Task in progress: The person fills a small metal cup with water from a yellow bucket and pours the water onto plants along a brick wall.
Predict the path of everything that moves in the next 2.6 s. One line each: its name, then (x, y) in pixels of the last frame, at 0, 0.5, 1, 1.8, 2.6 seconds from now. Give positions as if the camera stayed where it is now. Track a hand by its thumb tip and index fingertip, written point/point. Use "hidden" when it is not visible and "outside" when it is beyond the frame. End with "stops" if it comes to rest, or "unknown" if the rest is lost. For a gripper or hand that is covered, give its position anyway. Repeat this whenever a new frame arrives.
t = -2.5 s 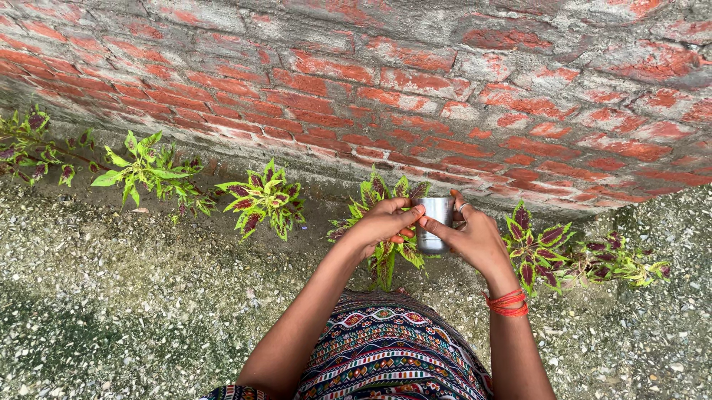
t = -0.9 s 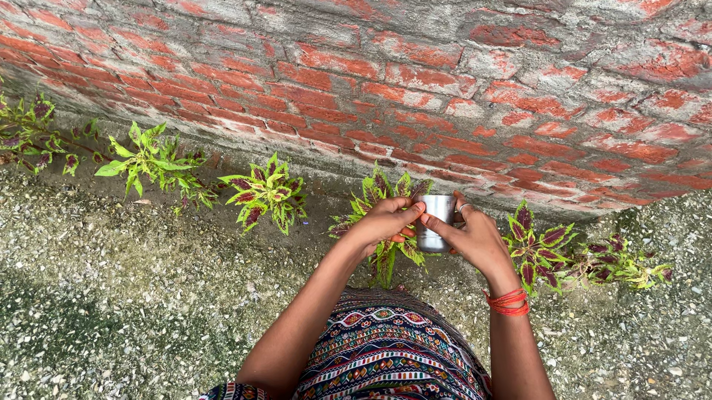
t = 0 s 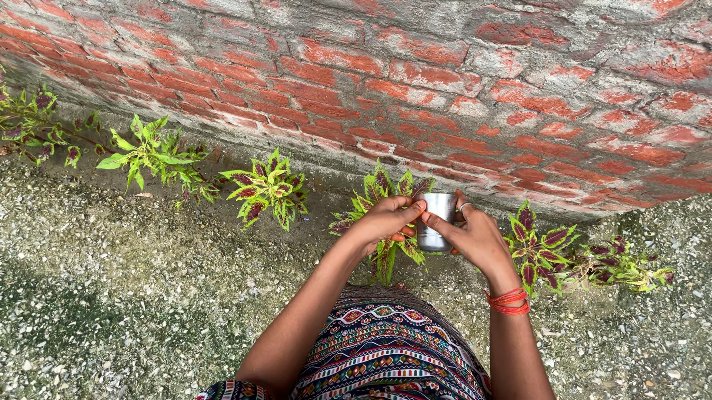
small metal cup: (437, 221) (437, 221) (438, 217) (398, 211) (105, 194)
left hand: (423, 205)/(421, 214) (422, 204)/(420, 214) (421, 201)/(421, 212) (389, 209)/(388, 202) (120, 206)/(84, 189)
right hand: (426, 219)/(459, 192) (425, 216)/(449, 197) (430, 212)/(446, 216) (397, 222)/(403, 178) (121, 212)/(92, 159)

